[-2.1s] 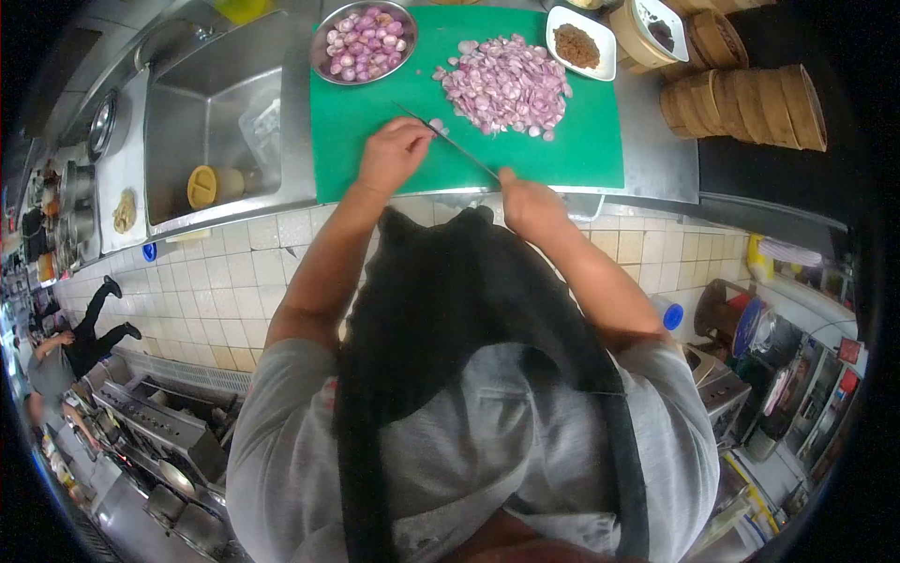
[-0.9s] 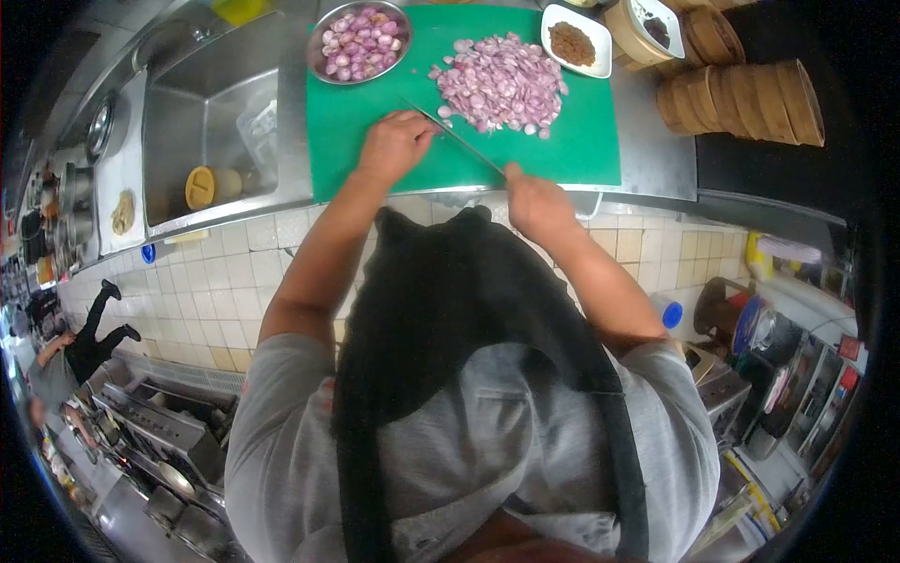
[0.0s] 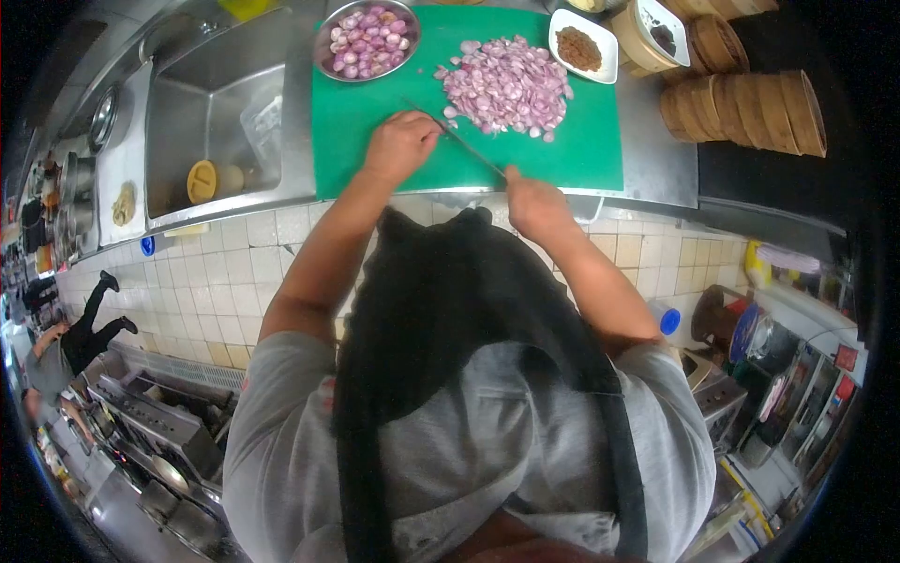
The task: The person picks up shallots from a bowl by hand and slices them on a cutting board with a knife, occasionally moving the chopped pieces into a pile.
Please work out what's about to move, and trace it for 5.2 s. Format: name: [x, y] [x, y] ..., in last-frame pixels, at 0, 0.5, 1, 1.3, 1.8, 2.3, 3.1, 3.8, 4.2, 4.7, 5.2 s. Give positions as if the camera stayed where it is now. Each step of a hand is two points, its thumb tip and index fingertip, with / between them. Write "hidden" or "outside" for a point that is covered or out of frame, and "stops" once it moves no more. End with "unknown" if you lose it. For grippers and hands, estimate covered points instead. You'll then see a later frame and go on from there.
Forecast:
peeled purple shallot: hidden hidden hidden hidden hidden hidden hidden [409, 109] [424, 141] stops
left hand: [433, 132]/[432, 130] [438, 132]/[441, 128] [438, 130]/[436, 128] [437, 129]/[436, 128] [436, 129]/[436, 128] [436, 129]/[436, 129] [349, 70]/[345, 66] [406, 122]/[401, 112] [423, 144]/[423, 140] stops

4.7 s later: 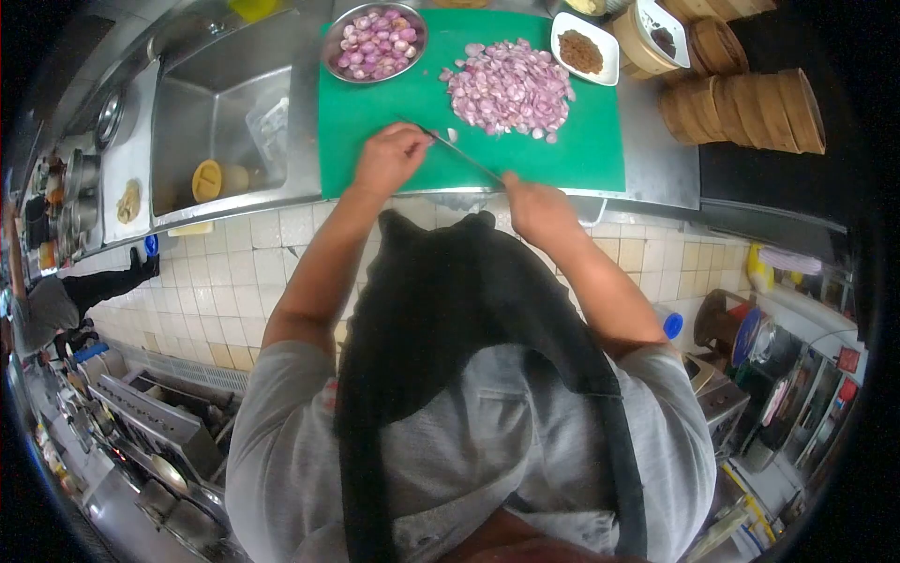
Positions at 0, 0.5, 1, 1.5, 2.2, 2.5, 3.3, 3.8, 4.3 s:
left hand: [424, 142]/[423, 141] [424, 142]/[423, 139] [422, 144]/[423, 142] [429, 141]/[428, 135] [437, 136]/[435, 131] stops

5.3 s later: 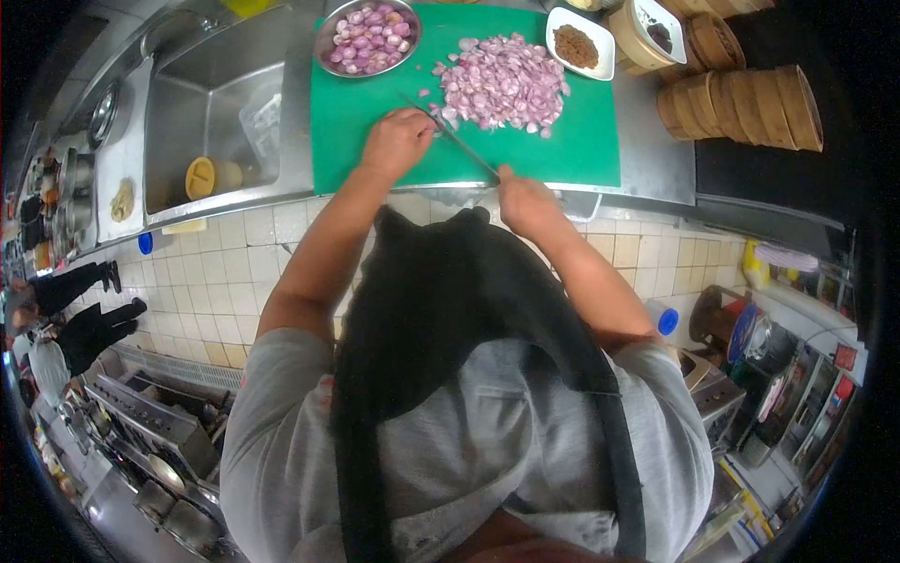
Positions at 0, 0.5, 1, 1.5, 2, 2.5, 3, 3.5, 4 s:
kitchen knife: [463, 144] [465, 152] [484, 131] [471, 145] [469, 143] [472, 148] [461, 152] [456, 148] [451, 147]
peeled purple shallot: hidden hidden hidden hidden [391, 61] [414, 130] stops
left hand: [427, 126]/[426, 127] [408, 124]/[409, 119] [377, 68]/[371, 52] [391, 83]/[390, 62] [393, 69]/[385, 59] [416, 134]/[413, 127] [411, 132]/[409, 129] stops
right hand: [510, 189]/[505, 180] [507, 198]/[513, 188] [523, 177]/[527, 169] [514, 189]/[519, 180] [510, 188]/[515, 180] [507, 190]/[514, 183] [516, 193]/[511, 183] [505, 183]/[499, 172] [504, 184]/[499, 178]

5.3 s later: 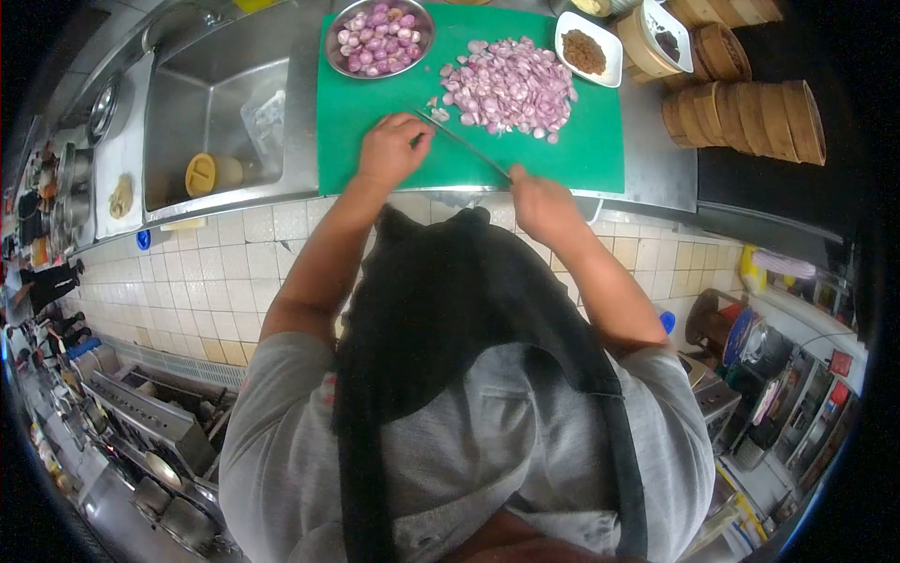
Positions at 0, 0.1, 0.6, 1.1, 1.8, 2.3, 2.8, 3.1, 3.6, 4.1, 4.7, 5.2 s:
kitchen knife: [472, 149] [471, 150] [466, 146] [462, 148] [463, 150] [467, 154] [469, 143] [470, 153] [475, 150] [486, 136] [474, 147] [470, 148]
left hand: [426, 134]/[425, 131] [425, 134]/[426, 133] [425, 135]/[426, 133] [423, 135]/[423, 133] [423, 135]/[422, 134] [422, 135]/[421, 135] [424, 135]/[428, 132] [424, 134]/[424, 133] [414, 125]/[413, 121] [384, 45]/[375, 34] [429, 135]/[427, 129] [428, 134]/[427, 129]

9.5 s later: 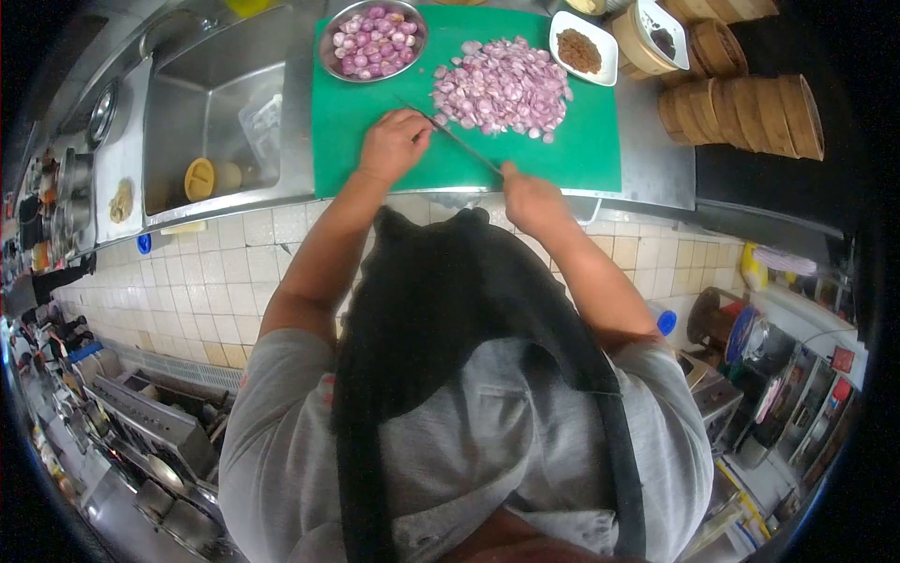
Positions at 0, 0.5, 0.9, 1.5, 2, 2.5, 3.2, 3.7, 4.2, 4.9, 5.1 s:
kitchen knife: [463, 144] [461, 144] [473, 138] [485, 133] [483, 134] [482, 139] [452, 147] [450, 146] [446, 147] [460, 139] [459, 138]
left hand: [427, 129]/[426, 127] [425, 131]/[426, 128] [424, 129]/[425, 126] [355, 65]/[351, 51] [375, 53]/[370, 42] [413, 135]/[415, 130] [409, 132]/[409, 131] [408, 134]/[409, 132] [408, 133]/[407, 132] [413, 132]/[414, 128] [414, 131]/[415, 127]
right hand: [515, 185]/[510, 177] [512, 186]/[508, 179] [515, 186]/[513, 172] [525, 177]/[527, 168] [521, 179]/[525, 170] [518, 182]/[522, 174] [508, 184]/[503, 179] [501, 184]/[497, 176] [500, 184]/[496, 177] [509, 187]/[506, 174] [511, 185]/[508, 174]

